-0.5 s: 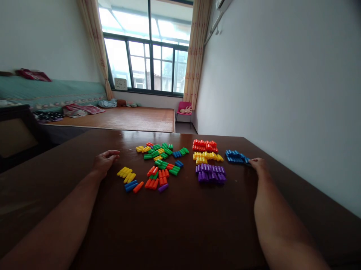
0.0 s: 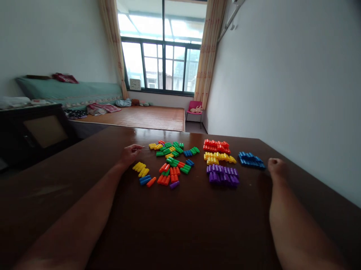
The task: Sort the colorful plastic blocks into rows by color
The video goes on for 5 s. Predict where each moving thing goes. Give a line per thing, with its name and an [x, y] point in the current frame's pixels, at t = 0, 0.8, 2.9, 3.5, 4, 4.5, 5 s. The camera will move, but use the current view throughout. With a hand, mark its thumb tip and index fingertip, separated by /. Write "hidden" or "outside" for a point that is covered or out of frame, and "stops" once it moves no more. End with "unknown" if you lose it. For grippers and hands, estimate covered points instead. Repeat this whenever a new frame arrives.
blue plastic block: [190, 163] [189, 163] [257, 157] hidden hidden hidden hidden
blue plastic block: [145, 179] [145, 179] [160, 155] [179, 162] [244, 154] [246, 159] hidden
left hand: [142, 150]/[142, 149] [155, 168]/[157, 168] [163, 158]/[163, 155] [178, 165]/[180, 154] [175, 158]/[175, 154] [173, 159]/[173, 156] [182, 153]/[186, 151]

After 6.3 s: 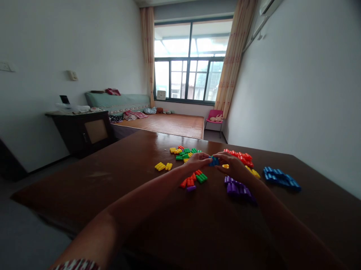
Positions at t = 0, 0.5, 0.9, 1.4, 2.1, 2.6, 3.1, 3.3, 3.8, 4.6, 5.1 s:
blue plastic block: [214, 161] [284, 173] [284, 178] hidden hidden hidden hidden hidden hidden hidden hidden
yellow plastic block: [160, 167] [160, 167] [160, 167] hidden hidden hidden hidden hidden hidden [175, 166] [172, 168]
yellow plastic block: [169, 167] [169, 166] [170, 166] [170, 165] [172, 160] [173, 164] [173, 168] [174, 167] [176, 166] [179, 163] [176, 165]
green plastic block: [201, 178] [201, 178] [201, 178] [201, 178] [201, 178] [201, 171] [201, 171] [199, 169] [199, 167] [287, 195] [280, 193]
left hand: [215, 160]/[212, 160] [184, 159]/[186, 158] [185, 161]/[186, 160] [174, 155]/[176, 153] [177, 160]/[176, 160] [183, 163]/[183, 160] [179, 161]/[183, 163] [179, 163]/[183, 165] [179, 163]/[183, 165] [180, 160]/[181, 161] [177, 156]/[179, 160]
right hand: [216, 167]/[213, 157] [286, 173]/[287, 171] [288, 182]/[283, 176] [276, 166]/[273, 163] [205, 171]/[201, 170] [202, 174]/[202, 166] [203, 176]/[201, 168] [202, 176]/[198, 167] [203, 174]/[202, 167] [278, 197]/[290, 195] [285, 193]/[289, 195]

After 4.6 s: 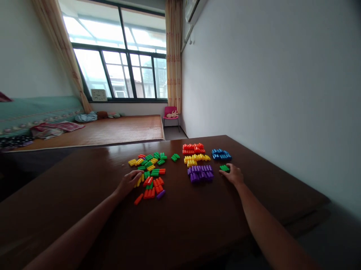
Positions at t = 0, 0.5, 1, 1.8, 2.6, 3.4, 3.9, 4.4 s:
green plastic block: [225, 168] [221, 168] [217, 169] [207, 171] stops
green plastic block: [175, 157] [175, 157] [175, 157] [174, 166] [214, 166] [219, 167] [213, 168] [213, 168]
left hand: [142, 174]/[143, 173] [138, 171]/[141, 174] [132, 170]/[137, 171] stops
right hand: [221, 171]/[227, 166] [224, 166]/[227, 166] [217, 160]/[217, 154] [177, 171]/[174, 164] [214, 166]/[217, 168] [219, 161]/[223, 159] [153, 167]/[149, 166] [153, 162]/[154, 161]

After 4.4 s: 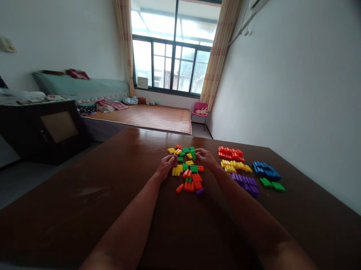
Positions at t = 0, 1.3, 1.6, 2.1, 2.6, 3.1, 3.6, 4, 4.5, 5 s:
green plastic block: hidden [205, 154] [252, 169] [265, 182] [265, 190] [272, 175] [266, 177] stops
right hand: [195, 154]/[194, 153] [208, 152]/[207, 150] [255, 167]/[253, 165] [271, 184]/[268, 184] [266, 192]/[267, 189] [274, 176]/[275, 178] [267, 177]/[267, 175] [273, 176]/[272, 174] [204, 163]/[200, 160] [187, 170]/[183, 165]

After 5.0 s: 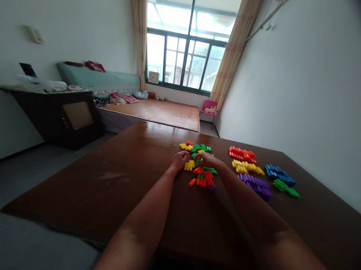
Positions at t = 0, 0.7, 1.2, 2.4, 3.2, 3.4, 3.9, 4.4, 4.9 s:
green plastic block: [197, 163] [313, 191] [294, 188] stops
green plastic block: hidden hidden hidden hidden hidden [197, 146] [197, 146] [197, 147] [215, 145]
right hand: [199, 165]/[194, 161] [316, 191]/[322, 194] [301, 185]/[300, 183] [290, 192]/[291, 186] [306, 199]/[303, 191] [306, 184]/[305, 175] [208, 152]/[205, 148] [198, 151]/[195, 146] [214, 149]/[214, 142]

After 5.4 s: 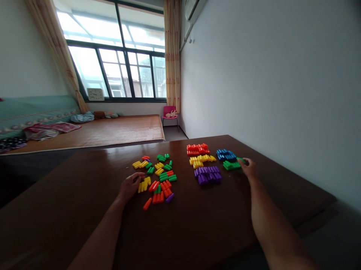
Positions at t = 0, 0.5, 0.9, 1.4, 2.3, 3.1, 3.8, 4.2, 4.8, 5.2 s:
green plastic block: [161, 158] [161, 158] [161, 158] [161, 158] [156, 163] [246, 163] [237, 166] [237, 166] [237, 166] hidden
green plastic block: hidden hidden hidden hidden hidden [163, 161] [163, 161] [163, 161] [163, 159] [227, 166]
right hand: [239, 160]/[243, 161] [236, 162]/[237, 162] [234, 157]/[233, 154] [166, 162]/[163, 159] [152, 160]/[156, 161] [247, 160]/[249, 162] [243, 158]/[243, 156] [171, 167]/[169, 164] [164, 162]/[162, 157] [229, 169]/[231, 168]

